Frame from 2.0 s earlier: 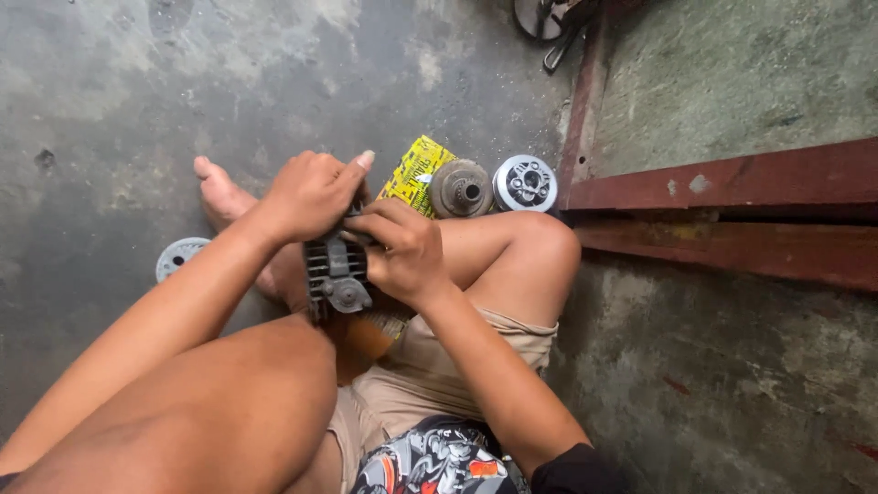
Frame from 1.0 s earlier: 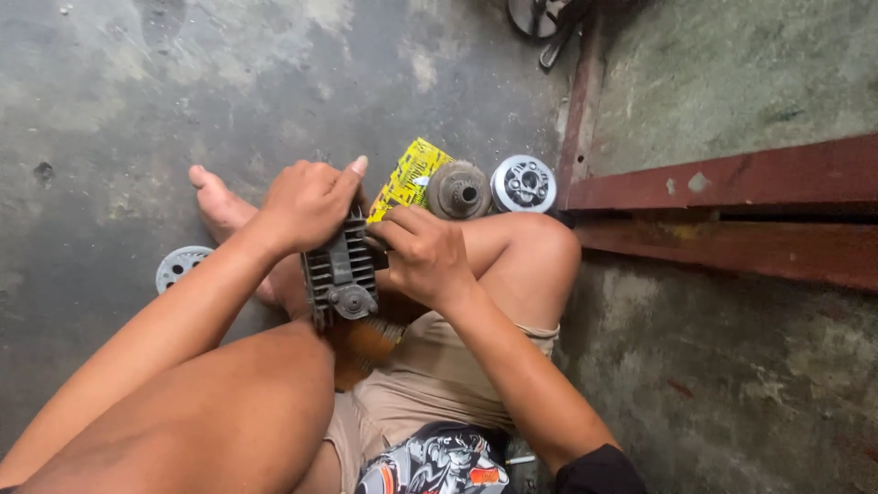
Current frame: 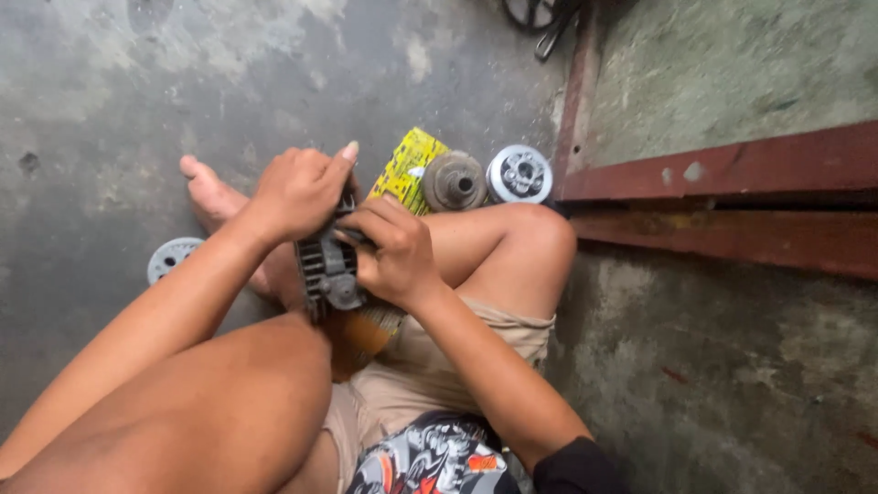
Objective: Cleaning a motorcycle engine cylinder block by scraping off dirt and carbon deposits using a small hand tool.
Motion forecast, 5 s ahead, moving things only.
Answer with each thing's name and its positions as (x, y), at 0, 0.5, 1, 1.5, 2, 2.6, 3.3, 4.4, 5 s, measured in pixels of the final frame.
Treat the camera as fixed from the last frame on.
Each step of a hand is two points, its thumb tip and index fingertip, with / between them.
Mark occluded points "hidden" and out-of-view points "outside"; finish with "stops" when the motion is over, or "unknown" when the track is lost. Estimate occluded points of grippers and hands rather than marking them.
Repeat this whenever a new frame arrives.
small dark scraper tool: (351, 236) (358, 232) (364, 227) (373, 229) (420, 231) (414, 212) (401, 212) (418, 206) (407, 230)
left hand: (354, 151)/(329, 207) (350, 148)/(333, 206) (358, 150)/(342, 204) (363, 153)/(350, 203) (359, 157)/(347, 209) (377, 186)/(377, 201) (376, 198)/(373, 209) (368, 196)/(369, 202) (367, 171)/(376, 178)
right hand: (335, 227)/(340, 227) (336, 226)/(341, 225) (344, 222)/(348, 220) (370, 222)/(367, 222) (413, 225)/(408, 220) (421, 212)/(413, 200) (410, 212)/(402, 201) (432, 200)/(422, 202) (419, 219)/(407, 223)

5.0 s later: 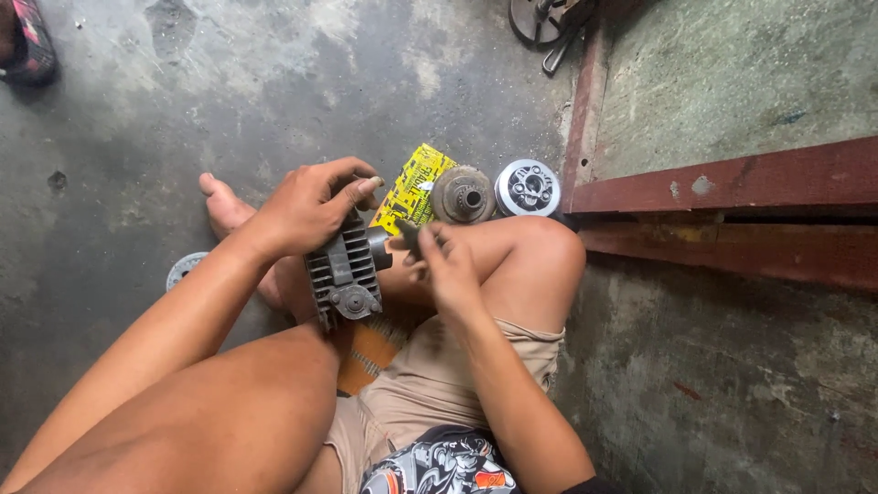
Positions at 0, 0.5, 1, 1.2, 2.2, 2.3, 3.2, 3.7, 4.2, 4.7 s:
small dark scraper tool: (412, 237) (401, 241) (390, 234) (389, 237) (414, 259) (413, 257) (396, 262) (373, 252) (375, 253) (392, 251)
left hand: (371, 181)/(380, 187) (367, 179)/(379, 189) (363, 189)/(368, 190) (352, 194)/(353, 191) (377, 183)/(364, 231) (374, 175)/(367, 229) (371, 167)/(363, 222) (373, 167)/(359, 225) (380, 174)/(365, 221) (378, 176)/(366, 221)
right hand: (423, 227)/(411, 231) (416, 235)/(402, 236) (402, 230)/(392, 234) (403, 230)/(392, 233) (416, 256)/(416, 252) (409, 260)/(407, 245) (382, 256)/(379, 249) (366, 240)/(361, 241) (364, 241)/(363, 239) (379, 246)/(379, 242)

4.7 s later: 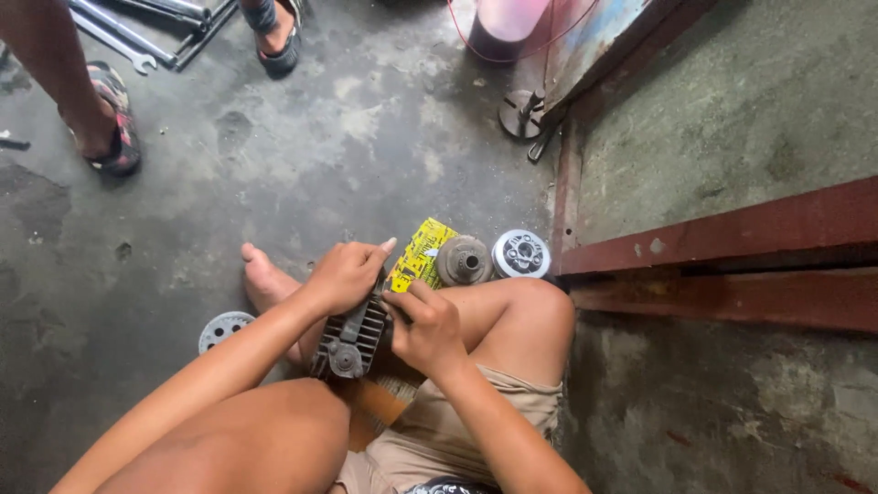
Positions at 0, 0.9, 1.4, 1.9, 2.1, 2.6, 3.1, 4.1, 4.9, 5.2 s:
small dark scraper tool: (397, 310) (394, 299) (392, 294) (384, 297) (385, 298) (386, 300) (389, 303) (378, 306) (382, 304) (390, 303)
left hand: (388, 247)/(375, 284) (384, 239)/(379, 274) (379, 240)/(376, 273) (375, 239)/(375, 273) (375, 238)/(374, 273) (373, 238)/(368, 274) stops
right hand: (385, 305)/(385, 302) (384, 292)/(384, 292) (378, 290)/(379, 290) (369, 288)/(372, 290) (372, 290)/(372, 290) (373, 294)/(376, 294) (375, 296)/(379, 296) (365, 299)/(361, 290) (369, 297)/(372, 297) (374, 297)/(378, 297)

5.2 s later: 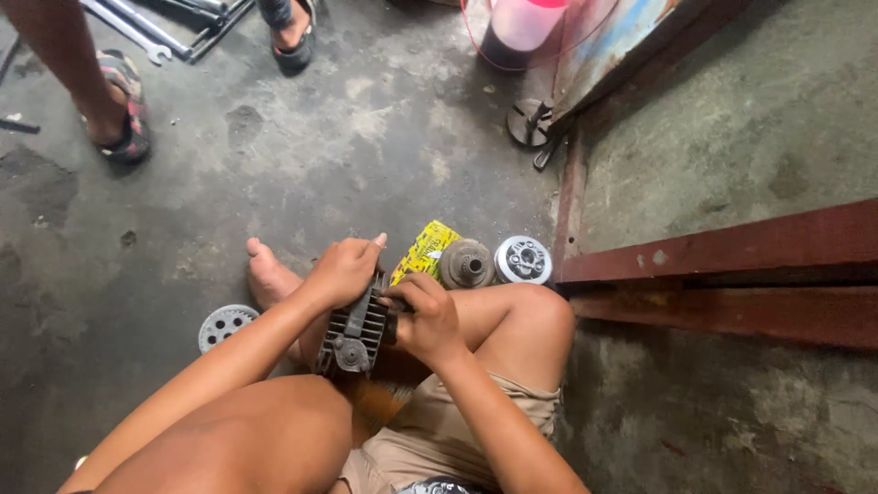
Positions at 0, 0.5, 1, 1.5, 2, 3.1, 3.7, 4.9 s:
small dark scraper tool: (397, 303) (396, 301) (380, 299) (379, 298) (379, 296) (381, 299) (384, 305) (402, 302)

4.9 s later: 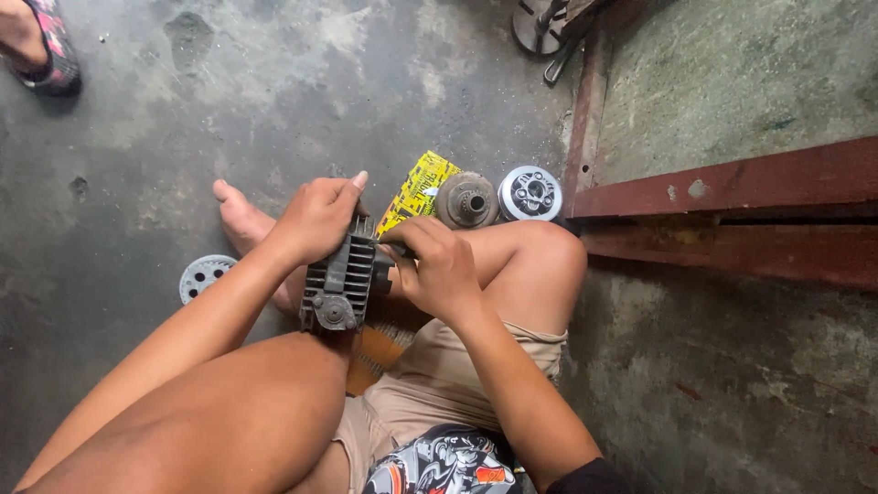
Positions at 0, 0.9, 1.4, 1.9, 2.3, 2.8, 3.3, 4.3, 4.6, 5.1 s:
small dark scraper tool: (398, 250) (384, 248) (378, 248) (364, 248) (371, 242) (366, 246) (355, 244) stops
right hand: (385, 248)/(384, 244) (371, 242)/(379, 243) (373, 236)/(376, 242) (356, 236)/(358, 244) (374, 231)/(366, 240) (357, 232)/(364, 239) (367, 237)/(349, 240) (374, 239)/(355, 235) (357, 234)/(353, 239) (354, 233)/(346, 236)

